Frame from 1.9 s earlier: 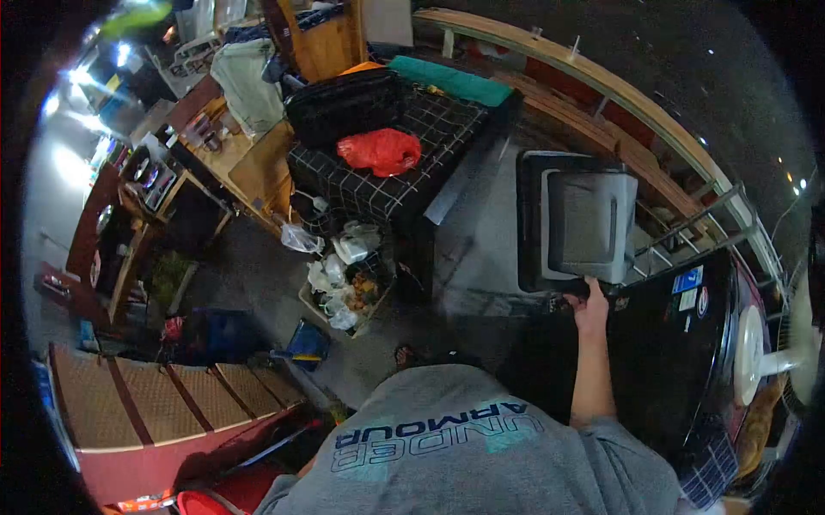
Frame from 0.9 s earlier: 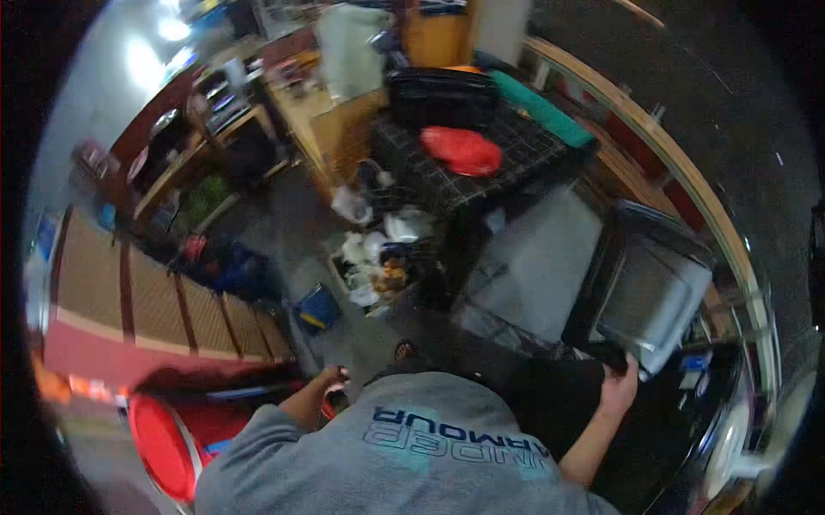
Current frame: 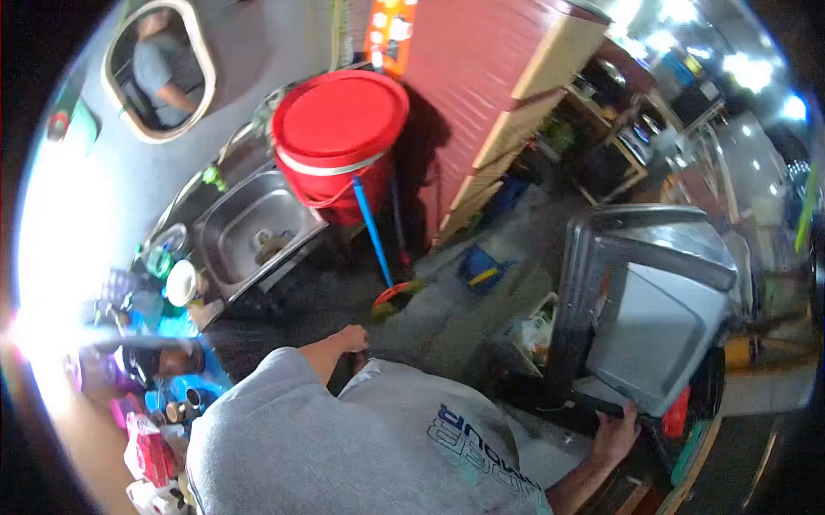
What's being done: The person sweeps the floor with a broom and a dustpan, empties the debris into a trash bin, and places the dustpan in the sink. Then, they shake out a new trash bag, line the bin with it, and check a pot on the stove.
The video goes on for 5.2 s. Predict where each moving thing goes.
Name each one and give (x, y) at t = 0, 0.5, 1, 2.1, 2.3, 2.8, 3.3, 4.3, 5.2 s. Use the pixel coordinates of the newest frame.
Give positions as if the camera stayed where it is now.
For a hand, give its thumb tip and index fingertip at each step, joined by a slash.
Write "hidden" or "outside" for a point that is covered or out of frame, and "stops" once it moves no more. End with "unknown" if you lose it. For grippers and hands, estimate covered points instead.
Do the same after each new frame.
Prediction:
gray and black swing-top bin lid: (644, 315) (342, 165) (251, 254) (243, 219) (248, 224) stops
left hand: (365, 346)/(361, 343) (293, 334)/(292, 331) (285, 373)/(282, 369) (281, 355)/(279, 350) (285, 341)/(283, 334) (358, 273)/(356, 267) (413, 279)/(407, 277) (271, 299)/(266, 300) (277, 297)/(274, 299)
right hand: (625, 405)/(633, 404) (377, 218)/(388, 205) (276, 251)/(280, 247) (246, 225)/(255, 227) (306, 244)/(315, 243) (487, 354)/(488, 360) (528, 285)/(529, 288) (461, 307)/(463, 307) (415, 316)/(420, 314)

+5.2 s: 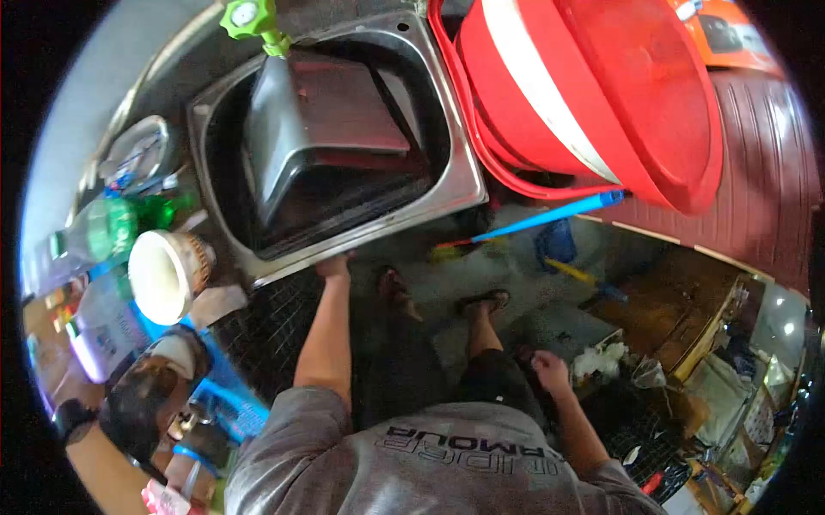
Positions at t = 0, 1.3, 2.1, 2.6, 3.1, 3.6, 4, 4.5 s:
left hand: (328, 241)/(318, 238) outside unknown
right hand: (535, 361)/(538, 354) (592, 385)/(576, 384) unknown

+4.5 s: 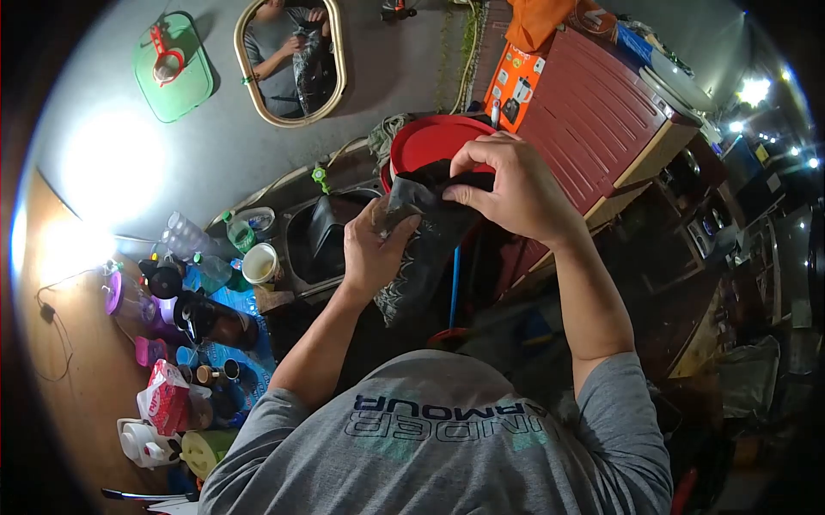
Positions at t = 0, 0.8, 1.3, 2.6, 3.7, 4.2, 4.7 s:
patterned trash bag package: (420, 255) (425, 255) (433, 235) (444, 279) (451, 249) (475, 295) (535, 313)
black trash bag: hidden hidden hidden (468, 141) (492, 136) (506, 184) (573, 190)
left hand: (415, 218)/(408, 206) (421, 221)/(414, 213) (404, 205)/(367, 164) (447, 247)/(443, 233) (439, 288)/(390, 216) (468, 279)/(421, 180) (572, 159)/(522, 153)
right hand: (450, 195)/(466, 169) (460, 190)/(463, 183) (448, 148)/(451, 144) (500, 110)/(507, 92) (414, 77)/(447, 69) (457, 68)/(457, 46) (621, 190)/(599, 193)

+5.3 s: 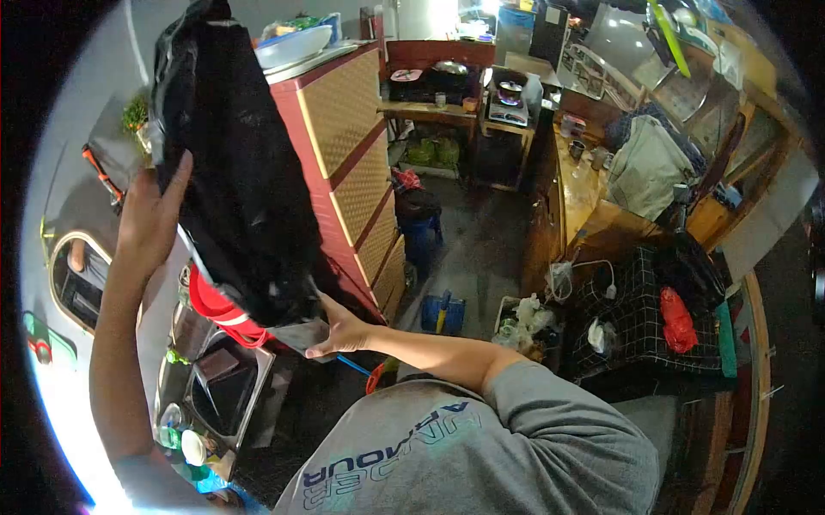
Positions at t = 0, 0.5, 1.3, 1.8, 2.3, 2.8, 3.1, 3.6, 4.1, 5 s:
patterned trash bag package: (299, 332) (341, 338) (344, 338) (315, 315) (309, 322) (310, 320) (320, 326) (333, 331) (338, 329) (296, 357)
black trash bag: (235, 167) (273, 177) (215, 210) (205, 178) (195, 195) (178, 180) (178, 185) (172, 192) (176, 183) (144, 244)
left hand: (192, 163)/(179, 175) (203, 119)/(173, 148) (346, 383)/(283, 324) (328, 334)/(276, 322) (320, 326)/(273, 316) (320, 327)/(267, 318) (327, 327)/(272, 312) (334, 322)/(277, 299) (333, 316)/(298, 297) (277, 355)/(267, 350)
right hand: (313, 360)/(302, 292) (343, 354)/(329, 275) (223, 196)/(244, 190) (189, 181)/(208, 159) (187, 132)/(196, 122) (182, 114)/(187, 110) (162, 57)/(147, 73) (159, 37)/(148, 52) outside unknown

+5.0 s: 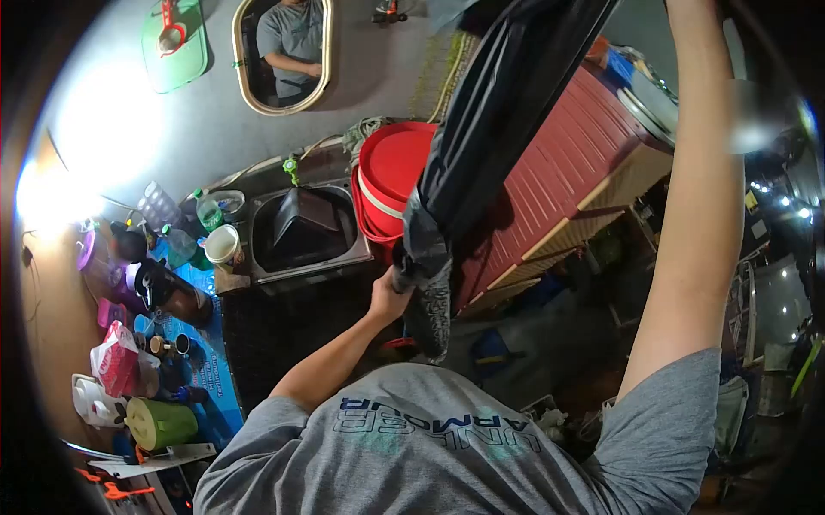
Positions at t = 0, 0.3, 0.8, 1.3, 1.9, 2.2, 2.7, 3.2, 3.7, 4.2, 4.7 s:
patterned trash bag package: (427, 303) (339, 274) (296, 243) (387, 243) (492, 387) (528, 454) (535, 497) (544, 471) (530, 468) (507, 503) hidden
black trash bag: (503, 109) (411, 92) (396, 178) (419, 177) stops
left hand: (413, 284)/(408, 271) (336, 284)/(332, 274) (292, 257)/(294, 246) (368, 254)/(384, 241) (479, 377)/(497, 373) (511, 438)/(531, 431) (519, 477)/(539, 477) (528, 454)/(551, 452) (532, 446)/(562, 447) (503, 480)/(552, 479) (503, 480)/(529, 475)
right hand: outside outside (431, 157)/(427, 138) (425, 223)/(429, 212) (514, 386)/(518, 406) (542, 464)/(537, 476) (547, 512)/(541, 513) (560, 491)/(554, 498) (577, 493)/(563, 498) (563, 512)/(549, 513) outside

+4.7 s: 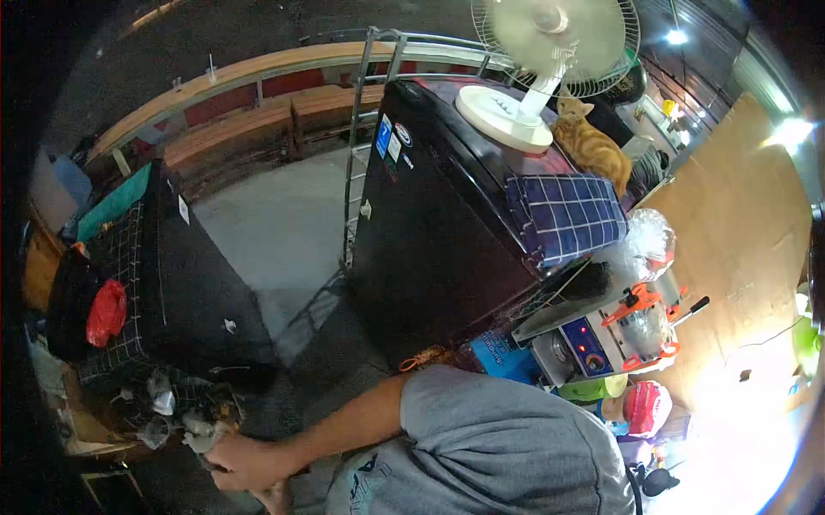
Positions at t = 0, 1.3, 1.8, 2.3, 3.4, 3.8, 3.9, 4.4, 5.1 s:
left hand: (278, 469)/(244, 459) (231, 505)/(232, 493) outside unknown
right hand: (217, 471)/(237, 466) outside/(240, 501) outside unknown

